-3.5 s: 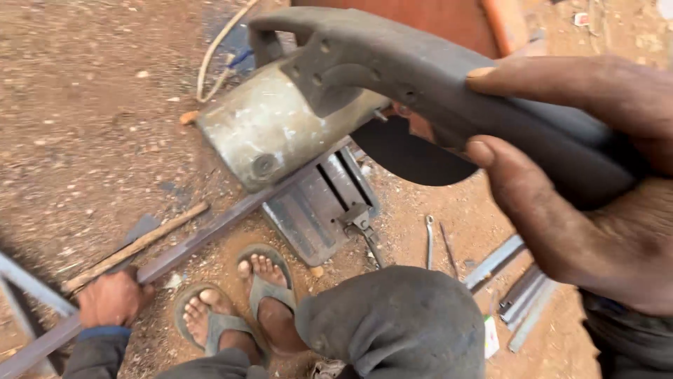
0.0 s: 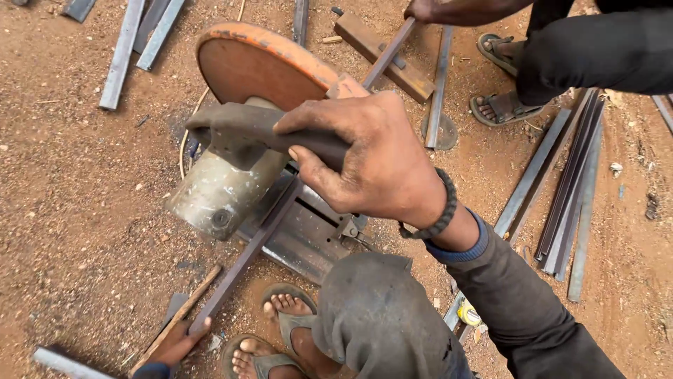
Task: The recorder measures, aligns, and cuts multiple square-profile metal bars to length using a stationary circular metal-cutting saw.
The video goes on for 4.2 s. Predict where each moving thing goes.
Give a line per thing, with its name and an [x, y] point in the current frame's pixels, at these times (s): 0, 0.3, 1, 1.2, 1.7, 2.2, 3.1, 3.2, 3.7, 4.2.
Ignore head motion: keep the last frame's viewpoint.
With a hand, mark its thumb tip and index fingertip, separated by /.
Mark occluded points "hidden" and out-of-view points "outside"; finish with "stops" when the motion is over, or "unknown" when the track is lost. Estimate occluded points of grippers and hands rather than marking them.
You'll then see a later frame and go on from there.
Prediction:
chop saw with orange blade guard: [268, 137] [264, 106] [232, 148] [243, 150] [253, 178] [258, 180] [266, 185] stops
long square metal bar: [252, 251] [250, 265] [196, 291] [190, 300] [196, 297] [197, 298] [194, 304] stops
left hand: [203, 315]/[191, 320] [199, 329]/[191, 339] [204, 304]/[185, 302] [188, 310]/[179, 302] [199, 313]/[179, 297] [196, 315]/[181, 309] [194, 322]/[180, 315] stops
right hand: [300, 154]/[284, 129] [308, 141]/[294, 111] [299, 139]/[290, 116] [321, 162]/[305, 129] [354, 234]/[320, 187] [356, 238]/[321, 194] [354, 241]/[328, 202] [355, 242]/[329, 203] [355, 250]/[330, 209] [356, 252]/[329, 213]

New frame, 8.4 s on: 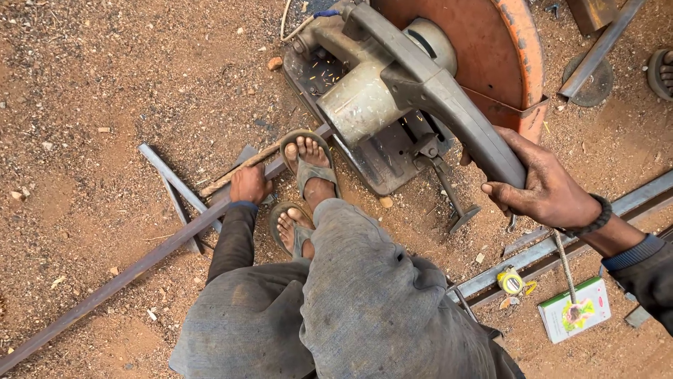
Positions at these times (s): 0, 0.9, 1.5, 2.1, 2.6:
chop saw with orange blade guard: [419, 81] [423, 80] [424, 84] [418, 103] [432, 77]
long square metal bar: [273, 169] [275, 164] [276, 166] [275, 165] [264, 181]
left hand: [267, 183]/[260, 176] [265, 178]/[260, 173] [266, 178]/[262, 173] [266, 180]/[262, 174] [246, 205]/[238, 190]
right hand: [487, 190]/[474, 133] [486, 191]/[477, 134] [486, 199]/[479, 143] [474, 212]/[477, 161] [496, 155]/[526, 76]

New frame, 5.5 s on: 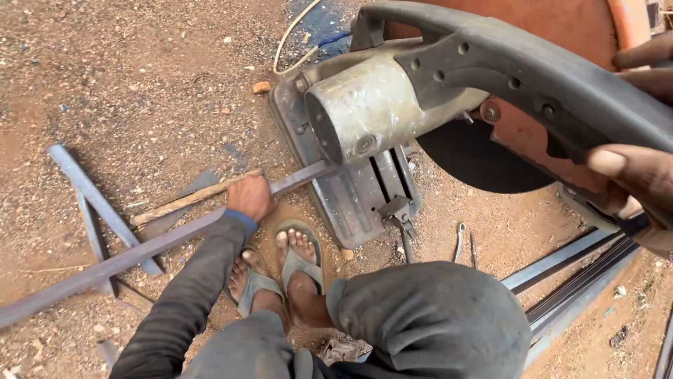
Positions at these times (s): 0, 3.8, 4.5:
chop saw with orange blade guard: [463, 74] [447, 69] [433, 86]
long square metal bar: [205, 223] [235, 163] [232, 194]
left hand: [268, 200]/[257, 195] [219, 185]/[217, 179] [218, 212]/[203, 202]
right hand: [574, 129]/[603, 64] [576, 120]/[570, 134] [513, 181]/[501, 127]

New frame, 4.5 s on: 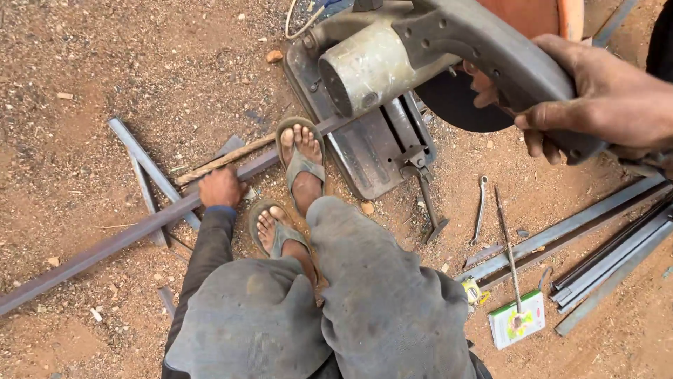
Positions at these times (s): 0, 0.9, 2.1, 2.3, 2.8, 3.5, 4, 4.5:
chop saw with orange blade guard: [447, 42] [455, 59] [458, 57] [466, 64] [446, 49] [441, 50] [431, 54] [425, 66]
long square metal bar: [256, 166] [253, 163] [246, 169] [250, 172] [241, 164] stops
left hand: [243, 183]/[229, 175] [239, 179]/[225, 174] [226, 194]/[215, 185] [223, 197]/[213, 186] [221, 189]/[210, 178] [224, 187]/[214, 172] [225, 185]/[212, 173] [227, 186]/[210, 179]
right hand: [523, 118]/[511, 65] [418, 203]/[419, 203] [538, 127]/[544, 66] [522, 134]/[516, 82] [498, 119]/[499, 80] [493, 125]/[488, 87] [492, 133]/[486, 90] [482, 147]/[480, 109]

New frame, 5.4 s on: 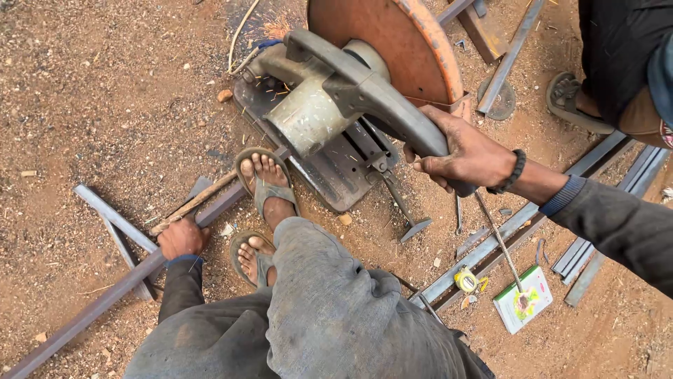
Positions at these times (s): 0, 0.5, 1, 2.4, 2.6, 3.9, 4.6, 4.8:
right hand: [423, 168]/[402, 123] [424, 171]/[405, 126] [424, 173]/[405, 131] [425, 178]/[410, 143] [424, 180]/[411, 150] [420, 183]/[406, 139] [422, 183]/[409, 142] [421, 184]/[409, 145]

